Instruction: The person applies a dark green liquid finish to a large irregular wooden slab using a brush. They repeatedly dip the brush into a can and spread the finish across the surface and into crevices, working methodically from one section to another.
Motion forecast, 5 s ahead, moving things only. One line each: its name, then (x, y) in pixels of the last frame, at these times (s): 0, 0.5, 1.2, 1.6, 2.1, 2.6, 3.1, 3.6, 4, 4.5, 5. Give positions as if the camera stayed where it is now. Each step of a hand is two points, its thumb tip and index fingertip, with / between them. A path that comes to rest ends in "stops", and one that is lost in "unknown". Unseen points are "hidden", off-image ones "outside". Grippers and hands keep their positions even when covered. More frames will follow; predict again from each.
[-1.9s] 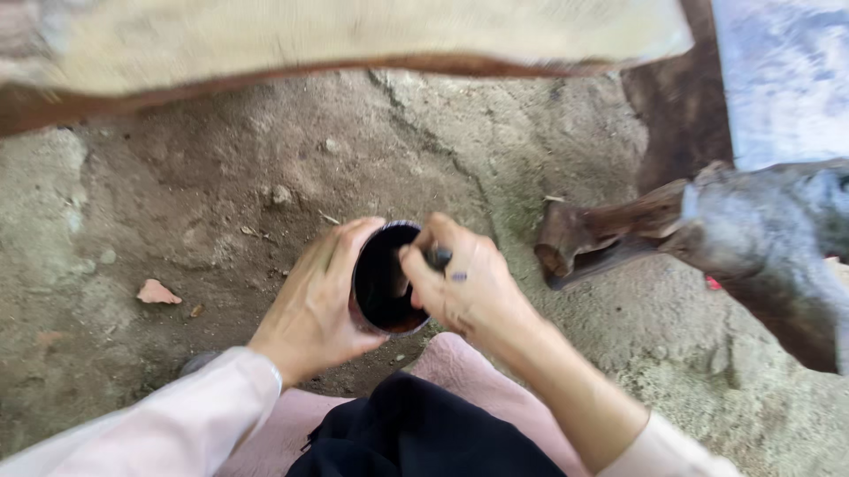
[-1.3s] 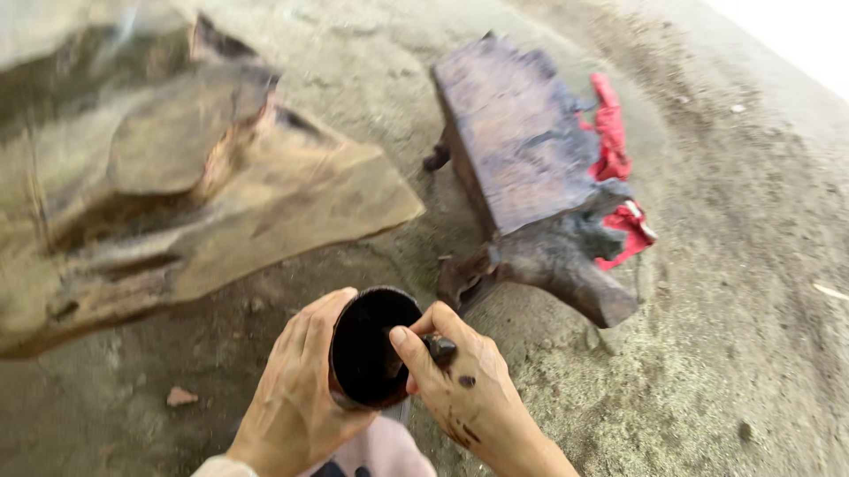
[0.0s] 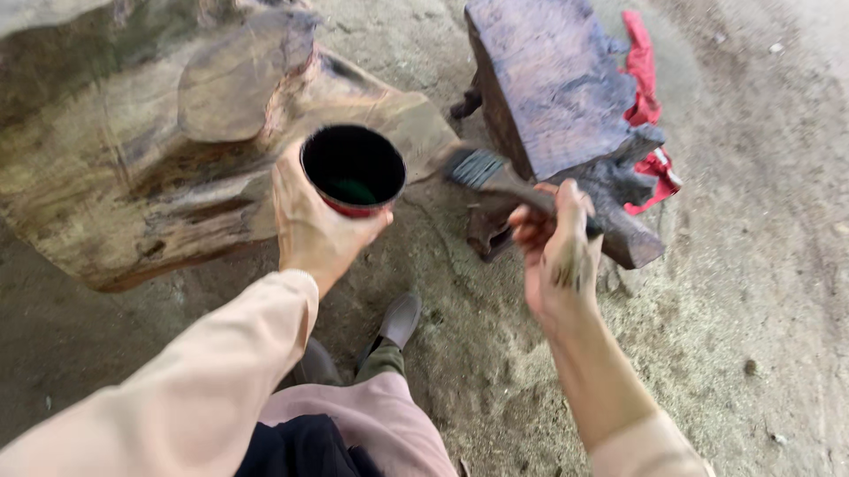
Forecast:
red can with dark interior: (353, 171) (321, 183) (289, 246) (251, 271) (231, 307) (213, 310) (267, 274) (314, 223) (346, 195) (372, 170) (375, 172)
dark wooden paintbrush: (513, 187) (392, 203) (329, 215) (456, 120) (314, 189) (328, 174) (505, 124) (487, 167) (459, 108) (447, 74) (378, 150)
left hand: (386, 212)/(305, 137) (360, 229)/(264, 153) (328, 292)/(230, 210) (299, 312)/(183, 242) (286, 340)/(157, 281) (270, 340)/(140, 284) (314, 310)/(200, 241) (352, 266)/(258, 187) (380, 240)/(294, 154) (408, 210)/(323, 131) (413, 208)/(322, 133)
right hand: (573, 189)/(544, 192) (389, 205)/(401, 206) (320, 210)/(326, 205) (443, 105)/(454, 110) (318, 176)/(325, 180) (324, 172)/(328, 173) (515, 104)/(513, 110) (503, 156)/(503, 165) (486, 89)/(480, 101) (474, 57)/(467, 66) (378, 137)/(384, 142)

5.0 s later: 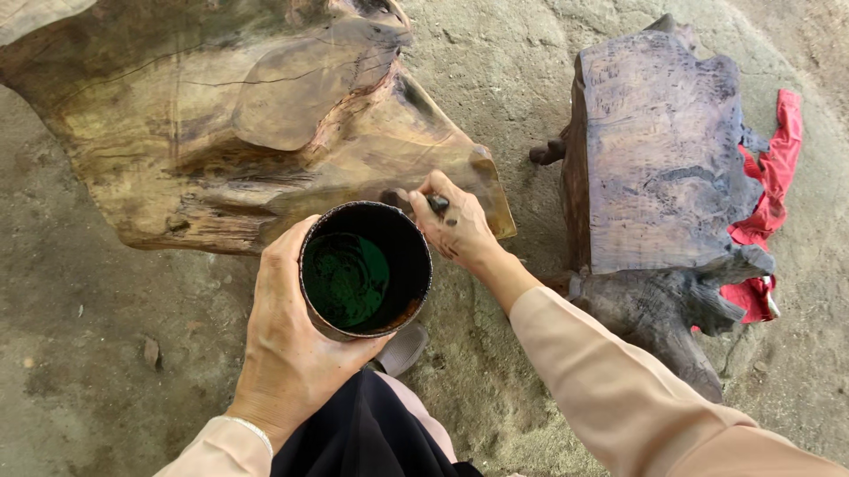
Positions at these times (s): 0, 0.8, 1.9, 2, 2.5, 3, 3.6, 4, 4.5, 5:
red can with dark interior: (365, 270) (308, 283) (222, 210) (213, 201) (125, 159) (111, 124) (39, 123) outside outside (15, 244)
dark wooden paintbrush: (414, 201) (446, 189) (335, 186) (351, 184) (434, 176) (463, 190) (326, 249) (426, 233) (266, 192) (216, 181)
left hand: (398, 318)/(314, 218) (347, 349)/(251, 233) (267, 261)/(152, 146) (258, 256)/(142, 134) (193, 208)/(48, 90) (186, 194)/(13, 68) (139, 186)/outside (66, 230)/outside (60, 250)/outside (107, 271)/outside
right hand: (418, 189)/(424, 194) (456, 183)/(472, 182) (316, 197)/(329, 176) (296, 192)/(297, 182) (427, 177)/(433, 179) (457, 189)/(472, 197) (322, 257)/(333, 257) (415, 235)/(428, 243) (253, 183)/(271, 185) (196, 181)/(209, 177)

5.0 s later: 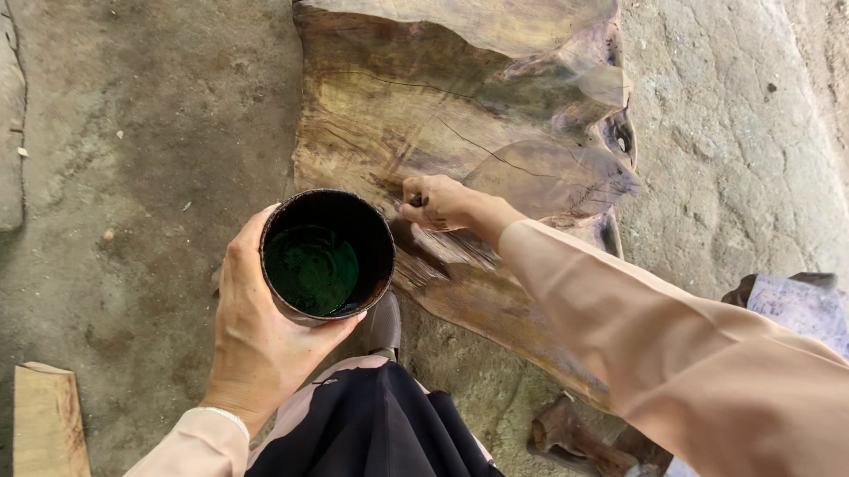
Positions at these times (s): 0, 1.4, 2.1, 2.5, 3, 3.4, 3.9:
red can with dark interior: (326, 257) (344, 258) (379, 226) (334, 245) (262, 289) (250, 303) (246, 315)
dark wooden paintbrush: (411, 212) (378, 217) (403, 228) (480, 215) (395, 187) (406, 220) (350, 191)
left hand: (365, 309)/(277, 208) (364, 305)/(299, 221) (397, 273)/(341, 183) (366, 286)/(285, 217) (305, 323)/(203, 271) (300, 331)/(188, 286) (294, 343)/(175, 303)
right hand: (399, 205)/(405, 203) (398, 190)/(400, 207) (398, 220)/(409, 217) (518, 190)/(507, 203) (392, 183)/(400, 183) (394, 212)/(408, 216) (343, 187)/(358, 192)

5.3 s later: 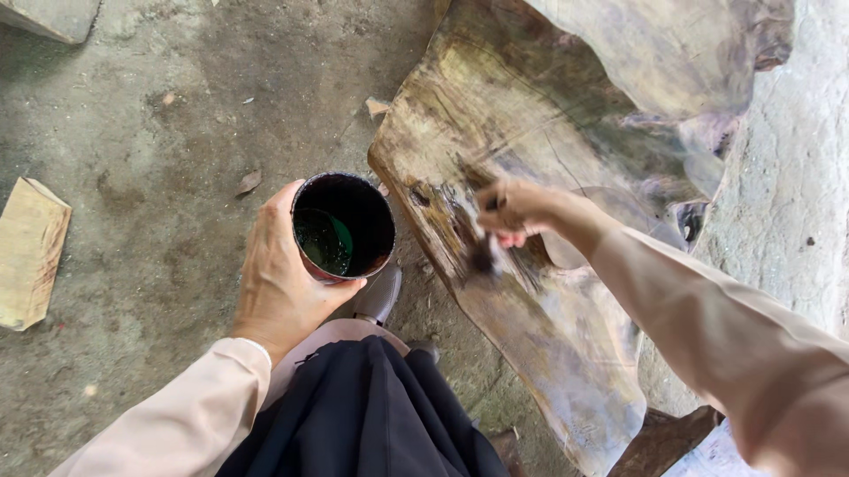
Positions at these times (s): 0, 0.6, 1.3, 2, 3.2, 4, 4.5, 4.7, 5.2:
red can with dark interior: (342, 228) (344, 227) (451, 210) (540, 248) (716, 242) (724, 276) (717, 298) (676, 295) (573, 319)
dark wooden paintbrush: (487, 236) (456, 204) (600, 236) (640, 210) (614, 284) (686, 328) (636, 344) (621, 286) (536, 290)
left hand: (361, 277)/(299, 178) (358, 277)/(304, 177) (439, 264)/(442, 144) (517, 300)/(545, 186) (681, 296)/(746, 201) (691, 326)/(755, 232) (689, 339)/(750, 257) (655, 336)/(704, 250) (573, 363)/(568, 284)
right hand: (478, 223)/(488, 233) (459, 188)/(465, 194) (615, 242)/(614, 251) (660, 210)/(655, 221) (614, 289)/(612, 298) (696, 319)/(687, 330) (661, 325)/(654, 342) (650, 285)/(637, 292) (538, 290)/(546, 287)

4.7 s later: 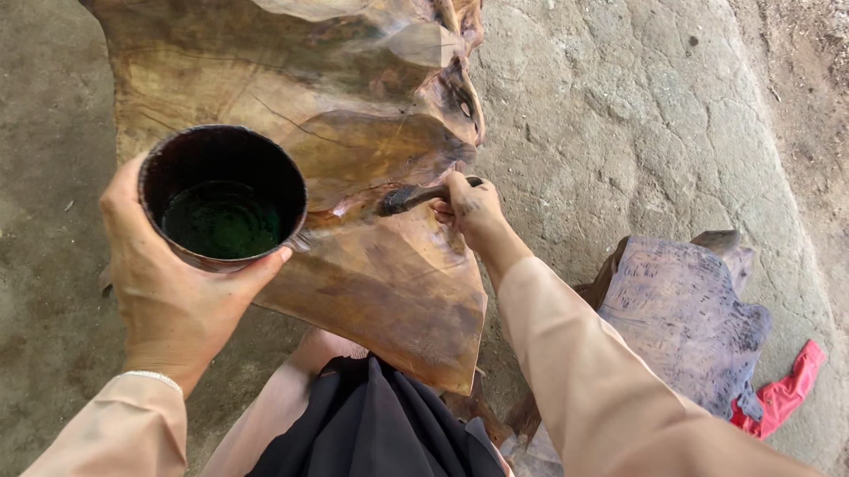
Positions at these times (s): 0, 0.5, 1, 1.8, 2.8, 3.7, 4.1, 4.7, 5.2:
red can with dark interior: (222, 197) (114, 277) (46, 343) (189, 332) (152, 295) (155, 333) (125, 344) (126, 378) (257, 321)
dark wooden paintbrush: (424, 195) (299, 245) (466, 156) (375, 111) (365, 144) (458, 197) (406, 256) (306, 364) (582, 370)
left hand: (286, 242)/(149, 145) (204, 311)/(12, 252) (144, 371)/outside (251, 376)/(90, 297) (225, 334)/(48, 265) (223, 374)/(49, 301) (203, 387)/(14, 307) (189, 429)/(9, 325) (280, 380)/(187, 254)
right hand: (448, 179)/(444, 192) (300, 244)/(309, 237) (458, 148)/(471, 154) (370, 92)/(385, 89) (363, 124)/(374, 127) (453, 184)/(469, 188) (418, 251)/(424, 258) (313, 355)/(323, 361) (658, 395)/(618, 373)

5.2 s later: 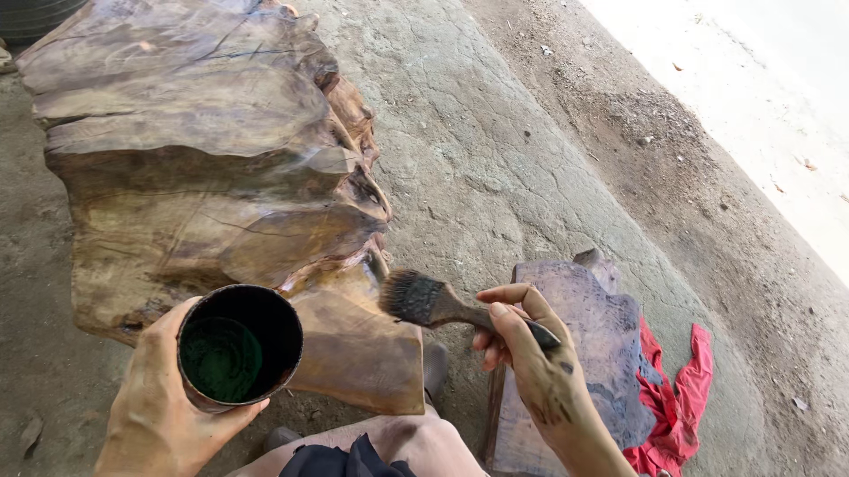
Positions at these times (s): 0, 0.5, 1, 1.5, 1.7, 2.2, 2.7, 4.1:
red can with dark interior: (240, 347) (402, 237) (401, 255) (408, 226) (432, 195) (424, 198) (426, 174) (375, 57)
dark wooden paintbrush: (462, 311) (532, 186) (431, 236) (422, 195) (443, 177) (441, 173) (436, 155) (384, 35)
left hand: (261, 397)/(188, 301) (420, 280)/(365, 199) (423, 295)/(358, 208) (440, 259)/(358, 199) (457, 221)/(382, 171) (457, 218)/(370, 177) (453, 194)/(372, 155) (403, 75)/(324, 41)
right hand: (501, 308)/(483, 308) (561, 162)/(540, 183) (424, 249)/(427, 238) (428, 206)/(418, 196) (446, 187)/(438, 176) (442, 183)/(436, 173) (439, 165)/(433, 156) (387, 40)/(382, 37)

